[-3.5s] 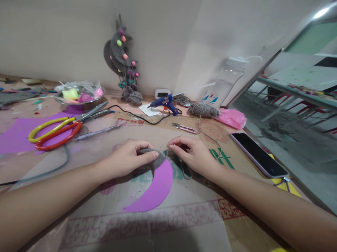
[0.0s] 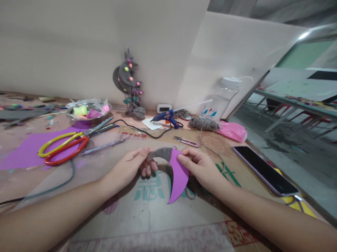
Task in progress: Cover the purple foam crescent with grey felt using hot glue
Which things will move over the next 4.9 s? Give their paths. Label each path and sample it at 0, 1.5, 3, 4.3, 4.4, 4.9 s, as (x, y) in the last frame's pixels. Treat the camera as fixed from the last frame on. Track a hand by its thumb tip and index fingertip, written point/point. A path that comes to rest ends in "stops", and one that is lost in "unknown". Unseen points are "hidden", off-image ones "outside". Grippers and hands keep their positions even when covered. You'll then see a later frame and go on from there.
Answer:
purple foam crescent partly wrapped in grey: (178, 169) (170, 164) (170, 163) (163, 152) stops
blue hot glue gun: (166, 116) (166, 116) (165, 116) (185, 158) (189, 166) (186, 165)
grey yarn strand: (190, 190) (172, 183) stops
left hand: (152, 148)/(156, 162) (154, 153)/(148, 161) (157, 153)/(151, 162) (153, 150)/(146, 156) stops

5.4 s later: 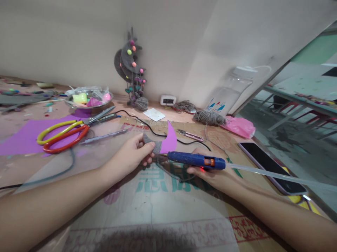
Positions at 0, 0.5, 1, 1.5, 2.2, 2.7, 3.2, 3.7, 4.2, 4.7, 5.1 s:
purple foam crescent partly wrapped in grey: (166, 145) (167, 145) (167, 146) (167, 146) (168, 147) (167, 148) (167, 150) (173, 152) (175, 153) (176, 150) (169, 134)
blue hot glue gun: (195, 160) (195, 160) (195, 161) (196, 158) (197, 154) (198, 152) (199, 151) (213, 133) (191, 98) (170, 107) (172, 108)
left hand: (156, 143)/(150, 149) (157, 143)/(150, 149) (157, 143)/(150, 149) (156, 144)/(149, 149) (157, 144)/(149, 149) (157, 145)/(151, 150) (158, 147)/(150, 152) (160, 147)/(153, 153) (161, 148)/(155, 153) (160, 146)/(156, 150) (157, 141)/(153, 146)
right hand: (185, 167)/(194, 167) (186, 166)/(194, 167) (186, 168)/(195, 168) (186, 166)/(196, 166) (188, 161)/(185, 158) (188, 158)/(187, 156) (188, 157)/(186, 154) (208, 136)/(200, 146) (188, 104)/(189, 109) (170, 112)/(172, 112) (189, 125)/(183, 133)

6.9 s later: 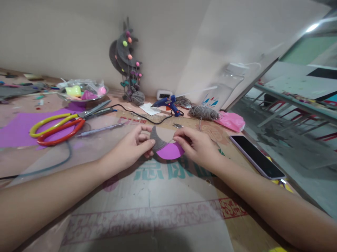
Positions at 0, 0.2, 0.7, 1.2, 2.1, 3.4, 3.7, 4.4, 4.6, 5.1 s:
purple foam crescent partly wrapped in grey: (168, 150) (171, 149) (172, 150) (172, 150) (168, 155) (174, 158) (172, 150) (174, 134) (175, 134) (170, 140)
grey yarn strand: (172, 141) (174, 138) (175, 138) (175, 138) (174, 142) (173, 146) (173, 140) (179, 125) (180, 124) hidden
left hand: (157, 140)/(156, 134) (159, 149)/(166, 134) (161, 153)/(167, 142) (157, 152)/(167, 142) (158, 141)/(154, 149) (158, 139)/(154, 149) (155, 135)/(153, 143) (148, 130)/(153, 130) (153, 136)/(154, 133) (155, 133)/(151, 144)
right hand: (175, 138)/(175, 139) (177, 135)/(177, 138) (177, 136)/(177, 139) (178, 135)/(177, 138) (177, 137)/(176, 141) (175, 138)/(166, 135) (189, 127)/(178, 137) (182, 129)/(182, 139) (182, 128)/(182, 138) (178, 133)/(177, 142)

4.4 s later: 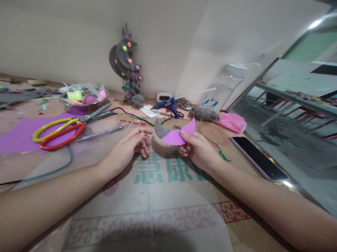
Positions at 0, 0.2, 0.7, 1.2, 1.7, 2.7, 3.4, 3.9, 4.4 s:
purple foam crescent partly wrapped in grey: (173, 137) (174, 137) (169, 143) (173, 141) (172, 144) (173, 144) (172, 148) (170, 152) (173, 164)
grey yarn strand: (177, 129) (178, 128) hidden hidden hidden (173, 163) (169, 165) (181, 131) (177, 143)
left hand: (147, 134)/(152, 133) (152, 139)/(153, 136) (154, 136)/(150, 147) (158, 147)/(154, 139) (159, 150)/(159, 142) (152, 137)/(152, 143) (155, 143)/(154, 147) (151, 136)/(147, 148) (157, 146)/(151, 155)
right hand: (181, 132)/(181, 141) (181, 131)/(182, 141) (177, 136)/(176, 145) (170, 143)/(173, 153) (168, 147)/(172, 157) (169, 147)/(173, 159) (167, 154)/(170, 158) (194, 133)/(172, 131) (180, 138)/(178, 142)

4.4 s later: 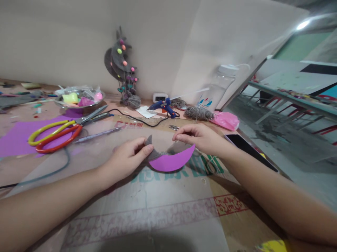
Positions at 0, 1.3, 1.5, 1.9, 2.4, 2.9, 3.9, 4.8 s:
purple foam crescent partly wrapped in grey: (169, 162) (165, 146) (165, 147) (165, 148) (162, 147) stops
blue hot glue gun: (163, 105) (163, 105) (162, 106) (178, 98) (202, 137) (192, 145) (189, 147) (190, 145)
grey yarn strand: (173, 142) (171, 156) stops
left hand: (153, 146)/(148, 154) (151, 143)/(150, 145) stops
right hand: (175, 137)/(173, 141) (167, 113)/(170, 108) (166, 112)/(168, 107) (176, 107)/(179, 109) (189, 145)/(188, 146) (184, 153)/(186, 155) (182, 156)/(188, 157) (183, 154)/(186, 155)

